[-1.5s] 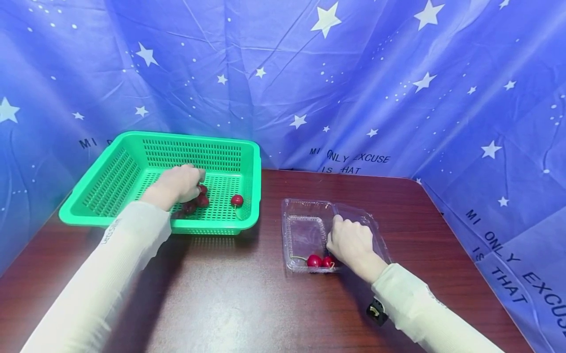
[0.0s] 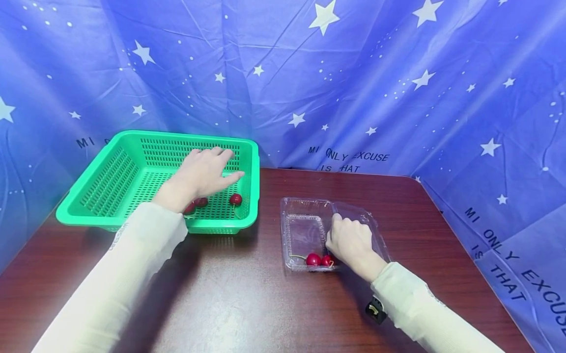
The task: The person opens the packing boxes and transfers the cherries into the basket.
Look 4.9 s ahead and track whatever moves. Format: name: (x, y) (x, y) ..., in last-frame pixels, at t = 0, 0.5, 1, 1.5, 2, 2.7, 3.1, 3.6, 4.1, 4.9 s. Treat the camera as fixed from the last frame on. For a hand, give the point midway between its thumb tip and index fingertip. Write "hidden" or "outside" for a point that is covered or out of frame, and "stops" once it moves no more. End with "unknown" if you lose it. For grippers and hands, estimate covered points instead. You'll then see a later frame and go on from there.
red cherry: (313, 260) (313, 260) (313, 260) (313, 260) (313, 260) (315, 255) (315, 254) (313, 254) (313, 254) (312, 248)
left hand: (244, 166) (277, 187) (305, 233) (318, 249) (323, 259) (325, 260) (325, 258) (320, 256) (320, 256) (320, 248)

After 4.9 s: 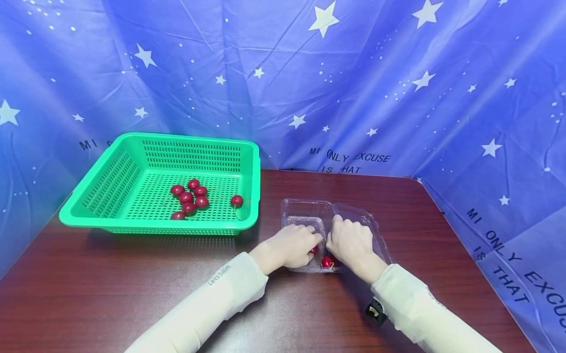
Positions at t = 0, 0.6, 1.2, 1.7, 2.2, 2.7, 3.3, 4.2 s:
red cherry: (313, 249) (313, 242) (313, 233) (311, 226) (300, 205) (288, 190) (252, 175) (190, 160)
left hand: (321, 249) (323, 242) (323, 233) (320, 226) (310, 207) (297, 193) (265, 177) (201, 161)

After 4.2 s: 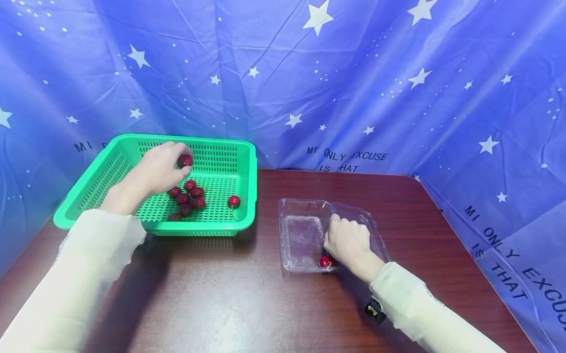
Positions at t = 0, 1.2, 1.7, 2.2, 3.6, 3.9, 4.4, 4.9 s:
red cherry: (185, 161) (167, 188) (165, 191) hidden (163, 200) stops
left hand: (197, 161) (173, 192) (171, 196) (170, 198) (170, 180) (173, 172) (197, 165) (227, 174)

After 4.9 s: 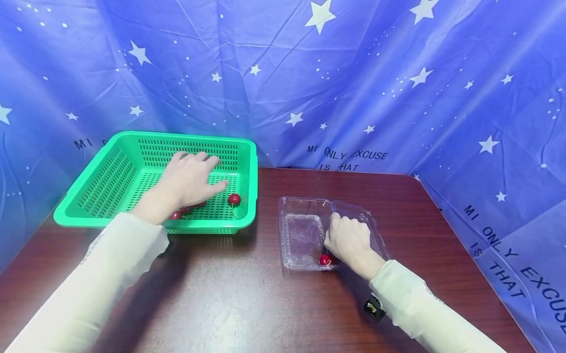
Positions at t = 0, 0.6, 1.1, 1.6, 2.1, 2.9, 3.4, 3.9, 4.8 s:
left hand: (228, 172) (262, 183) (294, 215) (310, 236) (322, 247) (329, 247) (331, 261) (333, 261) (325, 246)

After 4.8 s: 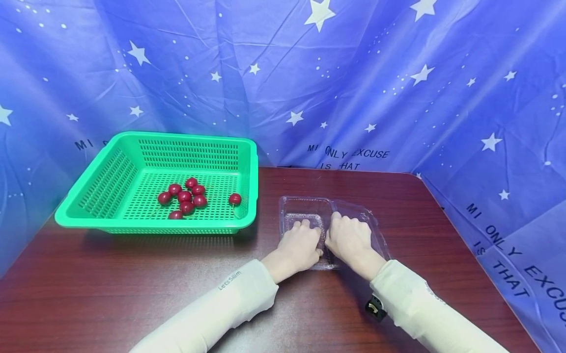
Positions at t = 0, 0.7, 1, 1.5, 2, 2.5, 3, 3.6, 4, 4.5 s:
red cherry with stem: hidden hidden hidden hidden hidden hidden (304, 209) (287, 193) (275, 189) (250, 179)
left hand: (326, 245) (325, 245) (324, 246) (322, 247) (322, 243) (322, 227) (313, 212) (297, 195) (285, 191) (260, 181)

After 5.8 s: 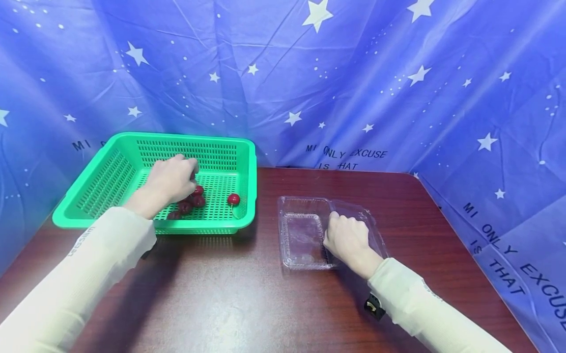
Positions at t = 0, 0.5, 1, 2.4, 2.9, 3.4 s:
left hand: (198, 178) (187, 188) unknown

